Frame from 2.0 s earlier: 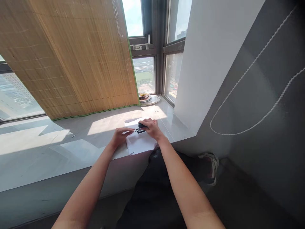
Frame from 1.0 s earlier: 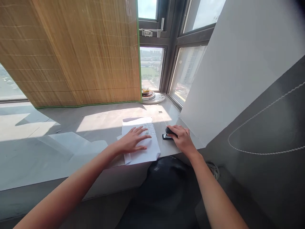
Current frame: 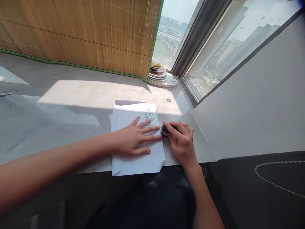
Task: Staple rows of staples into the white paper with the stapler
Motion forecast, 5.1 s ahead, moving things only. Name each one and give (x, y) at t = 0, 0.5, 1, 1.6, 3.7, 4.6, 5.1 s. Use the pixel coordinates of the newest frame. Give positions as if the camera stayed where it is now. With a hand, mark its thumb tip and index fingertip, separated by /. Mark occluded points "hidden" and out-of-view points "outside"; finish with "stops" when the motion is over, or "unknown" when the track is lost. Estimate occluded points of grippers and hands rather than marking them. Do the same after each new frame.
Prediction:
black stapler with orange button: (171, 131) (174, 131) (177, 128) (131, 120) (70, 116) (123, 113) (123, 119)
left hand: (151, 152)/(162, 139) (151, 152)/(161, 139) (152, 152)/(162, 137) (100, 77)/(92, 95) (24, 99)/(29, 109) (64, 114)/(68, 115) (100, 125)/(107, 117)
right hand: (169, 131)/(161, 122) (165, 133)/(156, 124) (179, 128)/(178, 115) (136, 123)/(132, 117) (111, 96)/(110, 108) (125, 126)/(127, 120) (129, 125)/(127, 117)

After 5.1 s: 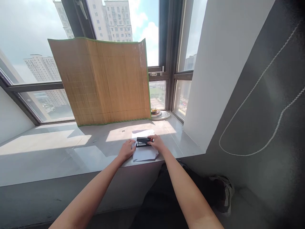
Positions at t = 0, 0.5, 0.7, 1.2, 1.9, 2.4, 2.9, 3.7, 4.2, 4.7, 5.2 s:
black stapler with orange button: (144, 142) (144, 142) (143, 142) (142, 141) (135, 142) (143, 142) (143, 143) (146, 144) stops
left hand: (134, 146)/(136, 142) (131, 144)/(136, 143) (130, 141)/(134, 141) (130, 140)/(131, 138) (125, 142)/(128, 137) (129, 140)/(128, 139) (136, 146)/(136, 142) (131, 139)/(133, 146) (126, 135)/(125, 139) (125, 136)/(125, 138) (125, 142)/(128, 143)
right hand: (148, 142)/(146, 139) (148, 135)/(147, 137) (150, 137)/(148, 136) (145, 144)/(144, 139) (137, 145)/(133, 146) (144, 145)/(147, 142) (134, 149)/(132, 148) (159, 128)/(161, 124) (161, 137)/(158, 137) (160, 137)/(158, 137) (154, 136)/(151, 137)

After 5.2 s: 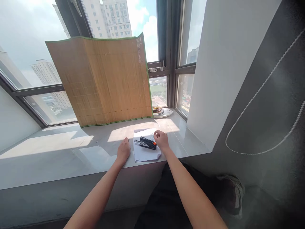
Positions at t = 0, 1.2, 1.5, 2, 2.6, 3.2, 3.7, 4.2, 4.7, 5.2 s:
left hand: (127, 142)/(130, 142) (136, 145)/(138, 147) (137, 145)/(138, 147) (135, 142)/(137, 140) (134, 143)/(138, 139) (135, 144)/(138, 144) (136, 144)/(138, 144) (137, 144)/(138, 144) (138, 144)/(139, 143) (139, 146)/(138, 143)
right hand: (155, 135)/(153, 135) (147, 144)/(145, 141) (148, 144)/(146, 140) (147, 144)/(145, 141) (147, 145)/(145, 142) (147, 144)/(144, 141) (147, 144)/(144, 141) (147, 144)/(144, 141) (148, 142)/(146, 138) (148, 146)/(145, 142)

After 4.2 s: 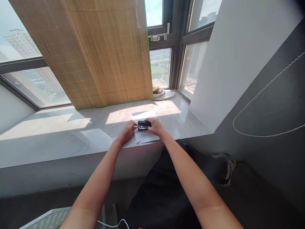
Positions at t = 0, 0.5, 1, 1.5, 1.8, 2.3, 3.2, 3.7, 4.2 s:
black stapler with orange button: (144, 125) (147, 123) (148, 127) (151, 123) (169, 121) (167, 121) stops
left hand: (135, 127)/(137, 127) (136, 126)/(138, 125) (138, 129)/(137, 126) (137, 127)/(136, 127) (148, 130)/(149, 127) (155, 131)/(159, 127) (158, 133)/(160, 127) stops
right hand: (146, 127)/(143, 123) (148, 125)/(145, 121) (148, 129)/(144, 125) (151, 124)/(149, 119) (168, 121)/(166, 116) (168, 120)/(162, 116) (167, 120)/(158, 115) stops

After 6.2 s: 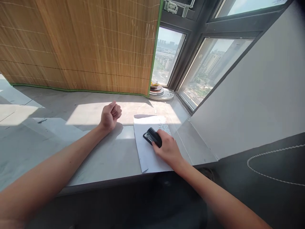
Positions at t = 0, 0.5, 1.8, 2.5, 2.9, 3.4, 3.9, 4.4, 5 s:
black stapler with orange button: (153, 137) (171, 140) (171, 140) (144, 142) (140, 139) (141, 139) (141, 139) (141, 138) (153, 124)
white paper with rows of staples: (154, 144) (170, 144) (146, 148) stops
left hand: (117, 99)/(110, 113) (105, 93)/(99, 108) (132, 121)/(118, 123) (132, 130)/(124, 131) (131, 131)/(123, 131) (131, 130)/(123, 130) (132, 131)/(123, 130) (132, 129)/(123, 129) (128, 107)/(130, 119)
right hand: (155, 142)/(157, 141) (164, 119)/(163, 115) (134, 120)/(134, 112) (138, 137)/(148, 136) (146, 142)/(142, 140) (155, 130)/(150, 133) (155, 139)/(149, 134) (154, 135)/(150, 132) (156, 126)/(155, 124)

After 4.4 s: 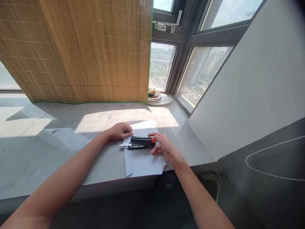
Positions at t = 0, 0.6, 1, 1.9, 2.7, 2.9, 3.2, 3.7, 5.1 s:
black stapler with orange button: (142, 142) (152, 128) (144, 129) (142, 143) (144, 143) (144, 143) (144, 143) (144, 143) (147, 134)
left hand: (132, 135)/(124, 135) (128, 114)/(130, 125) (133, 120)/(138, 130) (133, 119)/(140, 118) (129, 115)/(132, 113) (112, 116)/(112, 113) (108, 121)/(110, 122) (112, 122)/(113, 122) (140, 134)/(141, 133)
right hand: (152, 138)/(148, 136) (152, 130)/(152, 128) (145, 137)/(138, 137) (142, 144)/(144, 140) (153, 112)/(151, 113) (164, 117)/(163, 118) (164, 118)/(163, 118) (165, 118)/(163, 115) (149, 137)/(148, 135)

